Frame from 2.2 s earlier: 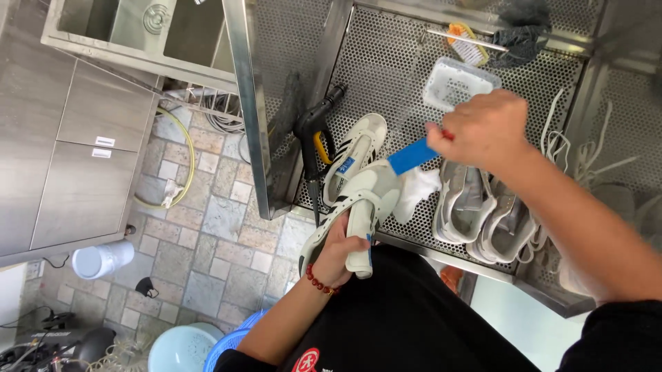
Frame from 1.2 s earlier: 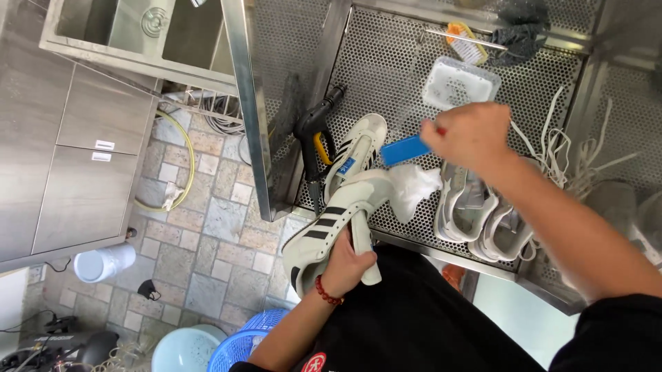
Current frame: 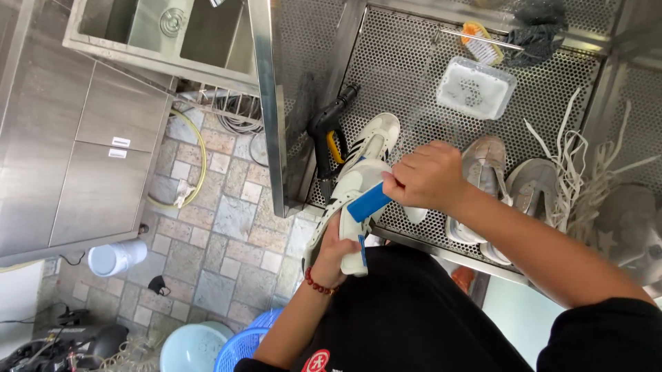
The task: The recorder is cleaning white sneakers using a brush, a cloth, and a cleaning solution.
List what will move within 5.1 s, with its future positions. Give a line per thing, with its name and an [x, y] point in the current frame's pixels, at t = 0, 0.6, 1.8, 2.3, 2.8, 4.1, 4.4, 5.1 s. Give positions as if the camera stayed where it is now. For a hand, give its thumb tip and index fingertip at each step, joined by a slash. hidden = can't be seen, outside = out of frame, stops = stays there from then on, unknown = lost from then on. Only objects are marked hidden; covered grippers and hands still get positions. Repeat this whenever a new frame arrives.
white sneaker with black stripes: [346, 212] [362, 209] [359, 208] [342, 205] [358, 206] [337, 206] [341, 200] [345, 193]
blue brush with red handle: [372, 200] [410, 149] [400, 189] [412, 161] [414, 204] [385, 166] [384, 176] [392, 140]
left hand: [356, 247]/[360, 201] [338, 240]/[356, 204] [308, 199]/[355, 197] [295, 198]/[341, 179] [353, 219]/[369, 206] [364, 202]/[375, 199] [359, 202]/[373, 203] [362, 195]/[374, 201]
right hand: [399, 159]/[416, 172] [428, 120]/[449, 136] [403, 139]/[429, 146] [422, 181]/[416, 187] [410, 218]/[430, 191] [388, 187]/[400, 160] [395, 191]/[406, 165] [393, 164]/[407, 138]

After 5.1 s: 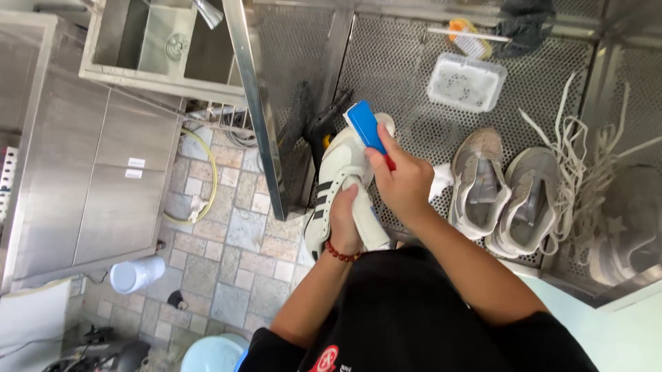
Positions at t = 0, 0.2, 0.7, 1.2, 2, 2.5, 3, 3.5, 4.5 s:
white sneaker with black stripes: [335, 188] [336, 186] [332, 193] [313, 211] [296, 226] [293, 237] [327, 210] [327, 203] [336, 201]
blue brush with red handle: [368, 130] [381, 152] [371, 174] [352, 165] [350, 183] [383, 189] [345, 219] [355, 158] [367, 135]
left hand: [351, 189]/[364, 194] [345, 186]/[358, 185] [352, 191]/[370, 184] [359, 193]/[372, 188] [347, 218]/[342, 206] [349, 239]/[349, 228] [314, 216]/[338, 197] [325, 193]/[349, 180] [323, 192]/[346, 174]
right hand: [372, 153]/[382, 128] [382, 177]/[392, 152] [385, 181]/[394, 157] [366, 185]/[366, 157] [367, 202]/[360, 175] [397, 207]/[392, 179] [353, 227]/[354, 193] [364, 179]/[370, 149] [368, 159]/[382, 131]

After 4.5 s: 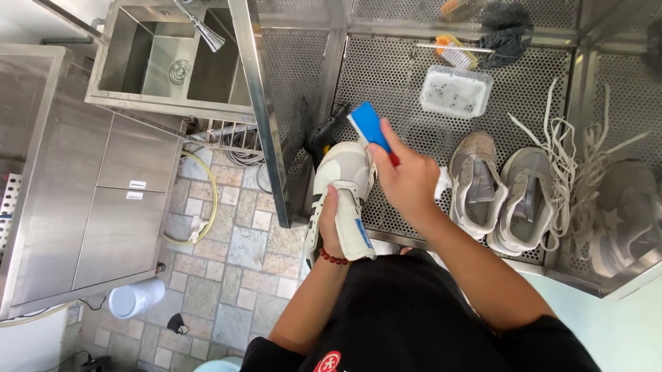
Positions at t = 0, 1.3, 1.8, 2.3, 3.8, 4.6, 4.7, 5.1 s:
white sneaker with black stripes: [341, 196] [337, 196] [348, 187] [363, 197] [352, 206] [345, 211] [346, 211] [345, 221]
blue brush with red handle: [370, 129] [367, 143] [374, 124] [380, 113] [383, 173] [399, 195] [387, 183] [409, 196]
left hand: [329, 187]/[350, 171] [346, 184]/[371, 182] [338, 178]/[360, 175] [356, 189]/[371, 183] [326, 180]/[354, 169] [328, 191]/[351, 183] [327, 193]/[351, 184] [333, 200]/[357, 196]
right hand: [371, 152]/[384, 125] [371, 161]/[383, 133] [378, 143]/[391, 118] [388, 138]/[402, 109] [388, 194]/[396, 161] [407, 207]/[414, 176] [392, 205]/[399, 173] [413, 212]/[418, 183]

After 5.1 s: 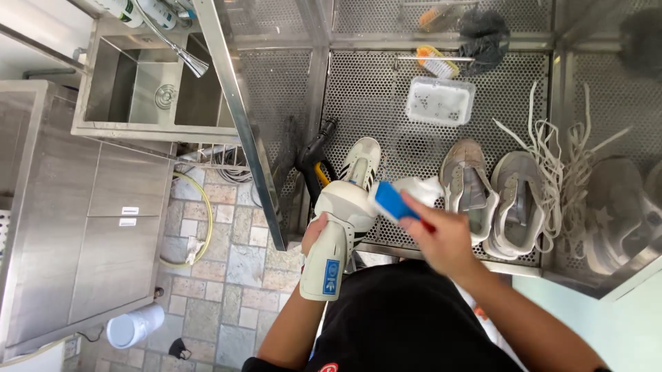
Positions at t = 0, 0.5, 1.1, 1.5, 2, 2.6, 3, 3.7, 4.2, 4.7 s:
white sneaker with black stripes: [337, 231] [321, 246] [301, 251] [302, 247] [284, 243] [298, 228] [293, 239] [288, 253] [288, 255] [284, 247]
blue brush with red handle: [395, 204] [412, 187] [383, 195] [376, 195] [384, 189] [386, 176] [392, 178] [371, 191] [370, 190] [371, 177]
left hand: [322, 211]/[346, 204] [376, 242]/[380, 219] [357, 233]/[350, 214] [366, 228]/[355, 206] [349, 233]/[347, 209] [325, 226]/[331, 210] [325, 233]/[328, 217] [346, 232]/[340, 206] [353, 228]/[351, 207] [333, 218]/[336, 198]
right hand: [401, 219]/[403, 190] [422, 204]/[415, 172] [392, 209]/[377, 183] [387, 205]/[371, 180] [399, 200]/[382, 174] [396, 190]/[384, 164] [403, 193]/[393, 165] [381, 199]/[360, 168] [381, 200]/[367, 171] [379, 195]/[375, 161]

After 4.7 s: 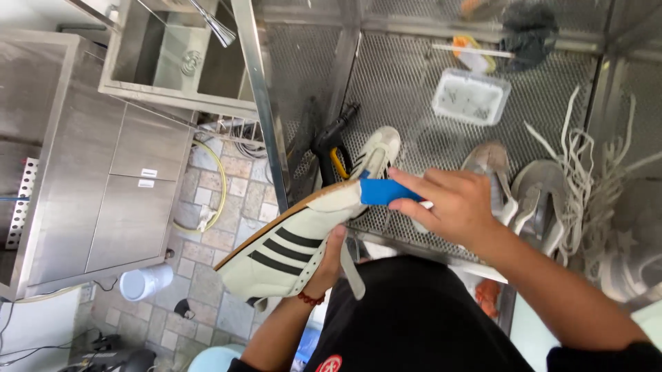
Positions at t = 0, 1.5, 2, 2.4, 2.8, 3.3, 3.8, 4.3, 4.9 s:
white sneaker with black stripes: [290, 248] [343, 213] [358, 211] [351, 213] [362, 219] [351, 204] [331, 214] [337, 210] [348, 199]
blue brush with red handle: [388, 192] [374, 119] [388, 125] [368, 158] [388, 175] [381, 157] [389, 164] [372, 208] [400, 178]
left hand: [342, 227]/[349, 206] [332, 207]/[357, 207] [336, 201]/[361, 196] [329, 196]/[360, 182] [341, 198]/[375, 186] [351, 195]/[376, 189] [355, 210]/[369, 195] [349, 209]/[364, 217] [335, 188]/[353, 184]
right hand: [394, 212]/[394, 176] [380, 138]/[390, 114] [391, 149]/[402, 123] [378, 175]/[385, 148] [396, 187]/[408, 160] [387, 170]/[396, 148] [400, 169]/[412, 146] [383, 215]/[391, 189] [402, 186]/[413, 166]

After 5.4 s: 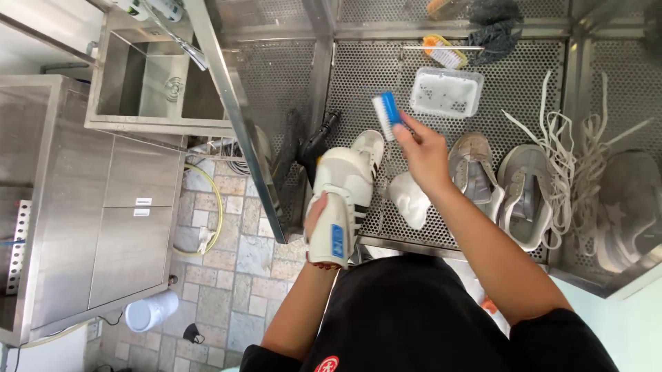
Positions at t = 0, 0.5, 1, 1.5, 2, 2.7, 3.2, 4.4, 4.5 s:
white sneaker with black stripes: [339, 205] [309, 236] [321, 219] [325, 216] [324, 220] [309, 231] [298, 225] [301, 218] [301, 217]
blue brush with red handle: [390, 117] [401, 143] [405, 176] [405, 176] [405, 176] [405, 176] hidden hidden hidden
white cloth: [411, 197] [411, 197] [375, 229] [209, 262] [254, 204] [193, 310] [209, 268] [186, 275] [207, 243]
left hand: [321, 193]/[338, 191] [287, 224]/[305, 216] [297, 210]/[330, 202] [317, 208]/[361, 195] [317, 222]/[348, 225] [291, 240]/[327, 222] [285, 225]/[321, 219] [290, 216]/[322, 202] [304, 217]/[334, 203]
right hand: [395, 127]/[401, 110] [397, 166]/[420, 146] [414, 225]/[422, 212] [360, 220]/[356, 200] [340, 162]/[336, 150] [342, 240]/[301, 217] [326, 220]/[324, 195] [338, 215]/[330, 198] [307, 215]/[296, 202]

